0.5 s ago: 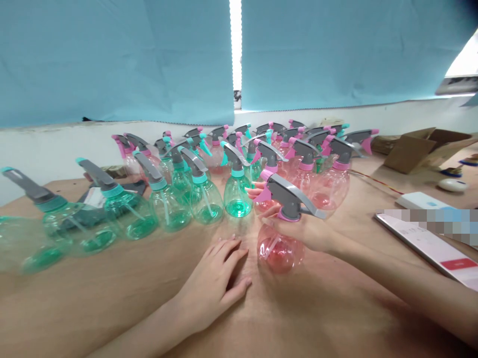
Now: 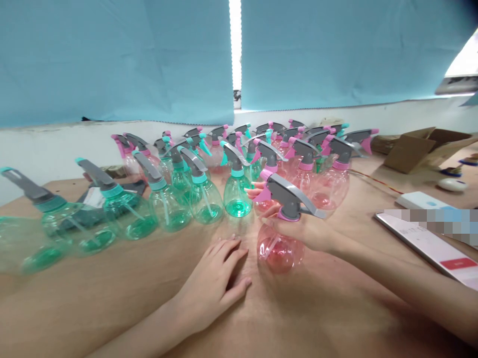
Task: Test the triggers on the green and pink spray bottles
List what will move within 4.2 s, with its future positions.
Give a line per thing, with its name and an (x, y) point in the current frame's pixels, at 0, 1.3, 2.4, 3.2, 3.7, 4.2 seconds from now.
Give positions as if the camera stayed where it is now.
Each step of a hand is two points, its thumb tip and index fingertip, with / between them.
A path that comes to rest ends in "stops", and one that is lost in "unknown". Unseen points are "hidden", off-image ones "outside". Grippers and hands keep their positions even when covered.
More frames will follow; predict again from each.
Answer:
pink spray bottle with gray trigger head: (282, 233) (282, 233) (281, 234) (357, 225) (385, 172) (365, 175)
left hand: (248, 279)/(249, 252) (249, 279)/(250, 253) (248, 278)/(249, 253) (254, 272)/(255, 252) (334, 250)/(335, 234) (358, 234)/(354, 221)
right hand: (269, 222)/(261, 212) (266, 218)/(255, 200) (263, 232)/(267, 196) (352, 234)/(355, 212) (379, 178)/(381, 158) (359, 183)/(357, 164)

